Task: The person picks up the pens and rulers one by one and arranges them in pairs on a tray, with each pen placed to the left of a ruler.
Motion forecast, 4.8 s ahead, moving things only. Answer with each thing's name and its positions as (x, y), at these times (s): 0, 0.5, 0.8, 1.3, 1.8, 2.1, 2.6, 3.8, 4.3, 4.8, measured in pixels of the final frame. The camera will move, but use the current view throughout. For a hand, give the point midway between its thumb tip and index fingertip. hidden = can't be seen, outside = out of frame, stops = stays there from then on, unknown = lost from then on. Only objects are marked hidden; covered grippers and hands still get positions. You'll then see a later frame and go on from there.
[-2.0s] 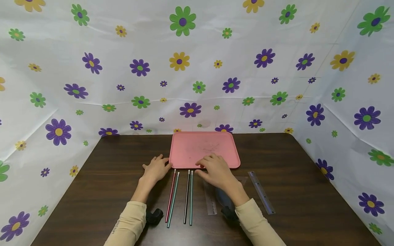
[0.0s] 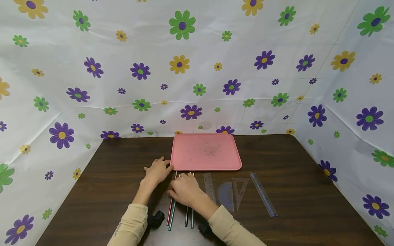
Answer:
red pencil: (172, 198) (172, 198) (172, 198) (171, 197) (171, 198) (172, 196) (175, 188) (180, 173) (181, 170) (180, 164)
right hand: (173, 193) (173, 197) (175, 196) (174, 196) (174, 198) (175, 196) (179, 188) (181, 173) (181, 168) (181, 164)

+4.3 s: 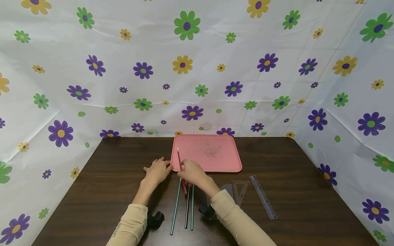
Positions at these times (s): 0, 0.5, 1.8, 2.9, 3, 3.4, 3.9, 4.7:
red pencil: (182, 172) (181, 165) (179, 158) (176, 154) stops
right hand: (182, 169) (182, 165) (179, 163) (177, 162) (177, 161) (178, 163) (176, 163) (177, 160)

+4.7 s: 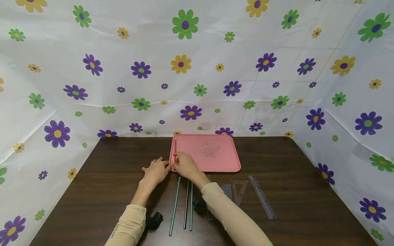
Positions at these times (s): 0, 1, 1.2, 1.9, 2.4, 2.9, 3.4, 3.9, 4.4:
right hand: (176, 160) (176, 168) (177, 170) (185, 174) (197, 177) (202, 182) (204, 188) stops

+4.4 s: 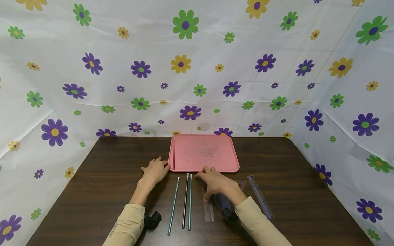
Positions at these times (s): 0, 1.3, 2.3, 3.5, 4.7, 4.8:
short clear plastic ruler: (207, 199) (204, 194) (199, 187) (197, 173) (191, 167) (190, 167)
right hand: (202, 191) (199, 179) (197, 172) (198, 156) (195, 151) (194, 150)

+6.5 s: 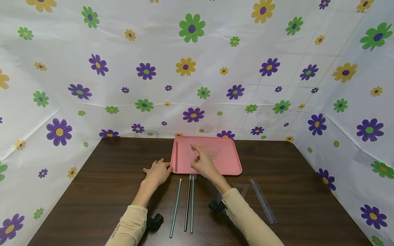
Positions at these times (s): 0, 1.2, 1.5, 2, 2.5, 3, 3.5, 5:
short clear plastic ruler: (193, 159) (184, 155) stops
right hand: (194, 154) (191, 155) (191, 155) (190, 156) (188, 160) (186, 160) (185, 161) (180, 169)

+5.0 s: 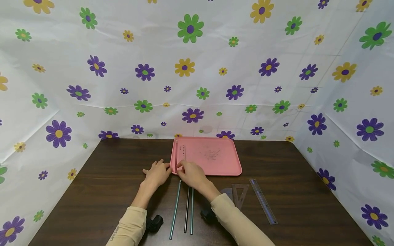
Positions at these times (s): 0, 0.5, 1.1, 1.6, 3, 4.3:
right hand: (180, 170) (177, 178) (175, 187) (173, 194) (175, 205) (175, 204)

